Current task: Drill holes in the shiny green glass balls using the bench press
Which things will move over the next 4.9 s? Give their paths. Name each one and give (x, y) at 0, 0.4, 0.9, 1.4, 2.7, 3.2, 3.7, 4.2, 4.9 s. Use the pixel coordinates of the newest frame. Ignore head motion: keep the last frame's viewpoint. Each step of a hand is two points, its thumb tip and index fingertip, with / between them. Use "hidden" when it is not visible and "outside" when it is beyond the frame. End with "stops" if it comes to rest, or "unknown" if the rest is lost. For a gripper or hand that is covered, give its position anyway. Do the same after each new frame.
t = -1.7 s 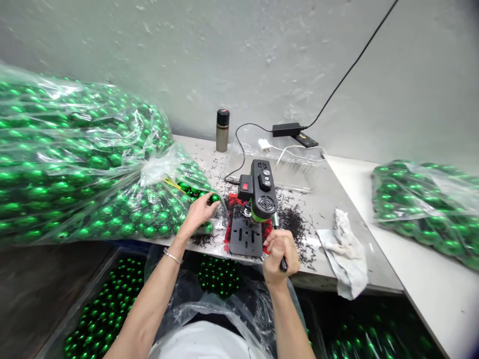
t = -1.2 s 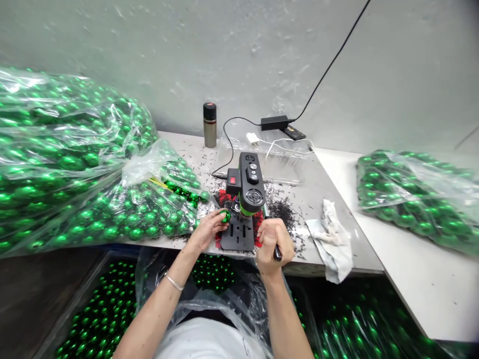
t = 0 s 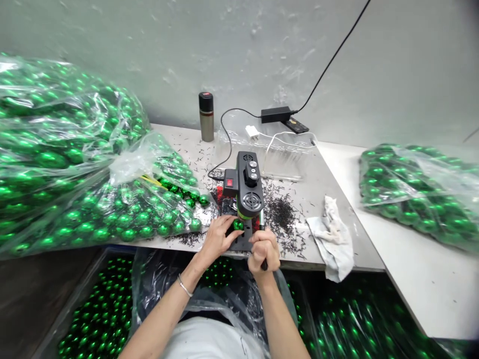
black drill press lever handle: (264, 263) (263, 264) (280, 259) (276, 259) (285, 252) (271, 264) (263, 264) (274, 262) (275, 259)
shiny green ball: (239, 225) (238, 224) (235, 230) (204, 298) hidden hidden hidden hidden hidden
shiny green ball: (203, 200) (203, 200) (203, 200) (202, 202) (234, 226) (238, 227) (238, 226) (236, 228) hidden
left hand: (241, 229)/(240, 221) (241, 229)/(240, 220) (238, 232)/(239, 222) (209, 202)/(209, 204) (236, 226)/(236, 217) (240, 228)/(239, 218) (240, 228)/(239, 219) (239, 229)/(239, 219) (201, 194)/(204, 196)
right hand: (260, 245)/(251, 253) (261, 249)/(250, 253) (269, 233)/(259, 245) (267, 232)/(257, 246) (274, 222)/(265, 243) (265, 239)/(255, 251) (259, 248)/(251, 252) (267, 238)/(257, 249) (268, 233)/(257, 247)

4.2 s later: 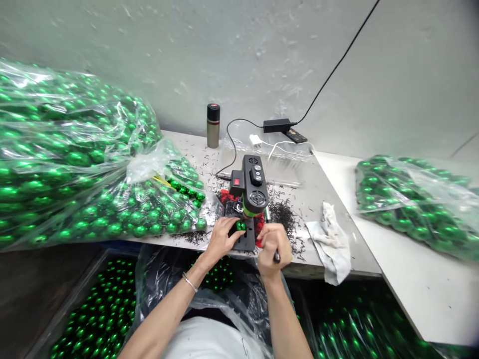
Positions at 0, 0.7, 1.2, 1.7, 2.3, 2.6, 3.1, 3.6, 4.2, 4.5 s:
black drill press lever handle: (276, 256) (277, 253) (278, 253) (281, 249) (271, 259) (266, 261) (258, 257) (282, 248) (275, 253) (278, 250)
shiny green ball: hidden hidden (218, 210) (237, 225) (241, 227) (241, 227) (240, 226) (233, 244) hidden hidden
shiny green ball: hidden hidden (204, 205) (204, 205) (204, 205) (204, 205) (204, 205) (204, 205) (211, 201) (224, 217)
left hand: (242, 230)/(241, 221) (206, 197)/(209, 198) (217, 208)/(219, 205) (239, 228)/(237, 218) (243, 229)/(241, 221) (243, 229)/(241, 221) (242, 229)/(241, 220) (234, 246)/(232, 229) (218, 204)/(215, 197) (228, 218)/(228, 212)
right hand: (270, 234)/(261, 245) (270, 229)/(261, 243) (270, 229)/(261, 242) (273, 224)/(263, 238) (265, 238)/(257, 247) (263, 245)/(253, 250) (258, 244)/(250, 248) (273, 224)/(263, 240) (268, 229)/(259, 241) (270, 226)/(261, 239)

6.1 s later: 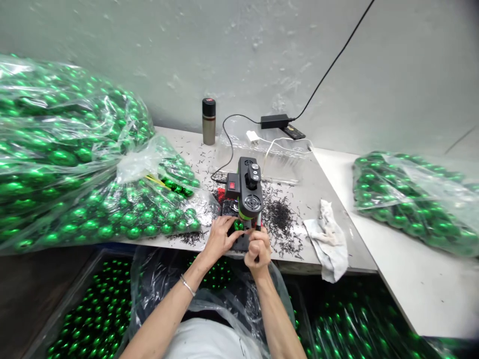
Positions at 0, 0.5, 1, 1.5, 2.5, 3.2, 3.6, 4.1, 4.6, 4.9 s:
black drill press lever handle: (257, 258) (283, 249) (275, 254) (279, 252) (276, 256) (263, 260) (273, 258) (276, 254) (274, 255) (284, 247)
shiny green ball: (239, 225) (232, 239) hidden hidden hidden hidden hidden hidden hidden hidden
shiny green ball: hidden hidden hidden (210, 199) (239, 226) (239, 224) (239, 227) (213, 283) hidden hidden
shiny green ball: hidden hidden hidden hidden (197, 194) (197, 194) (197, 194) (197, 194) (202, 190) (223, 213)
left hand: (241, 228)/(239, 219) (234, 246)/(233, 229) (193, 192)/(194, 192) (216, 197)/(214, 191) (241, 228)/(239, 218) (241, 228)/(240, 219) (241, 227)/(240, 218) (208, 209)/(207, 201) (207, 191)/(203, 190) (226, 211)/(224, 205)
right hand: (256, 244)/(248, 249) (273, 223)/(264, 239) (268, 230)/(258, 242) (272, 226)/(261, 241) (269, 231)/(259, 244) (261, 245)/(251, 249) (268, 234)/(258, 244) (268, 229)/(258, 242) (267, 230)/(257, 243) (274, 220)/(264, 239)

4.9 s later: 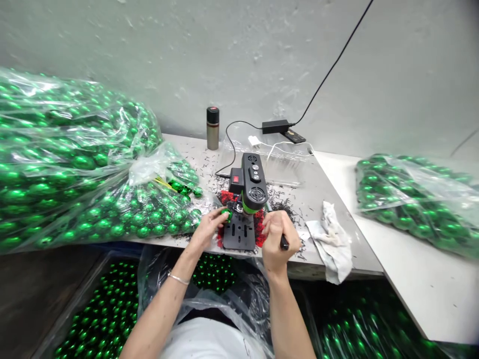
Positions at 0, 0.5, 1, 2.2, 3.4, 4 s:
black drill press lever handle: (284, 242) (282, 244) (278, 251) (281, 250) (284, 243) (279, 251)
shiny green ball: (226, 213) (238, 224) (242, 225) (241, 226) hidden hidden
shiny green ball: (198, 191) (198, 191) (198, 191) (198, 191) (229, 215) (243, 223)
left hand: (229, 212)/(227, 207) (240, 228)/(238, 219) (243, 229)/(242, 220) (242, 230)/(241, 220) (234, 218)/(232, 212) (242, 230)/(241, 220)
right hand: (273, 218)/(264, 235) (273, 219)/(264, 237) (268, 228)/(260, 240) (271, 228)/(261, 238) (275, 218)/(264, 234) (270, 226)/(262, 240)

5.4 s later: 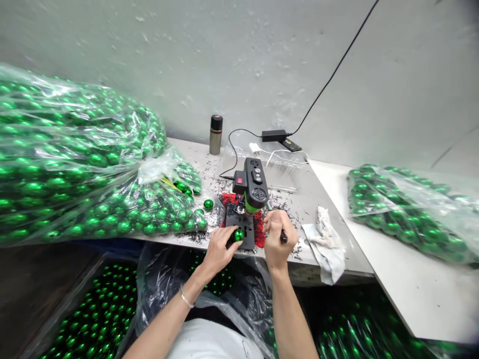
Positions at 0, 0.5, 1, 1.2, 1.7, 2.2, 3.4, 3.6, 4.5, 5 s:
black drill press lever handle: (283, 236) (275, 244) (284, 234) (284, 233) (272, 250) (258, 252) (275, 245) stops
shiny green ball: (208, 205) (212, 203) (231, 219) (237, 222) (242, 226) (242, 227) hidden hidden hidden hidden
shiny green ball: hidden hidden hidden hidden hidden hidden hidden (207, 194) (238, 225) (241, 227)
left hand: (240, 241)/(239, 228) (215, 203)/(213, 205) (236, 219)/(232, 215) (239, 226)/(238, 218) (243, 230)/(241, 221) (243, 230)/(241, 222) (205, 194)/(206, 193) (211, 198)/(209, 191) (240, 228)/(240, 220) (243, 229)/(241, 221)
right hand: (274, 217)/(264, 230) (271, 222)/(261, 233) (275, 212)/(268, 230) (275, 210)/(269, 230) (267, 230)/(258, 240) (259, 240)/(252, 246) (269, 223)/(261, 236) stops

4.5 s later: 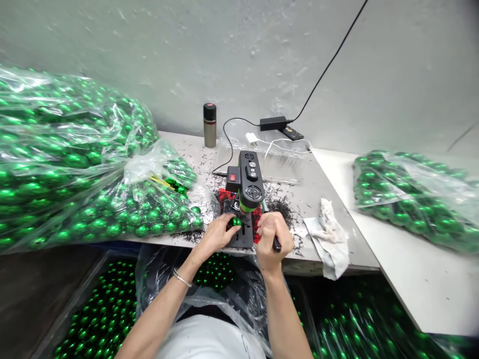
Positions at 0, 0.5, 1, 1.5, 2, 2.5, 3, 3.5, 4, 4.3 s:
black drill press lever handle: (276, 244) (275, 246) (263, 256) (262, 256) (283, 241) (273, 248) (272, 249) (270, 249) (271, 250) (262, 253)
shiny green ball: hidden hidden hidden hidden hidden hidden (207, 195) (232, 222) (239, 223) (239, 224)
left hand: (237, 225)/(237, 217) (240, 226)/(239, 217) (241, 227)/(238, 218) (241, 228)/(239, 219) (240, 237)/(238, 225) (189, 188)/(193, 187) (205, 192)/(209, 187) (235, 223)/(235, 217) (240, 226)/(240, 217) (240, 226)/(240, 219)
right hand: (268, 220)/(259, 234) (266, 222)/(259, 236) (260, 239)/(251, 247) (258, 242)/(249, 246) (269, 219)/(262, 234) (266, 224)/(258, 240) (264, 226)/(256, 240) (263, 227)/(255, 239) (264, 228)/(255, 240) (259, 236)/(251, 246)

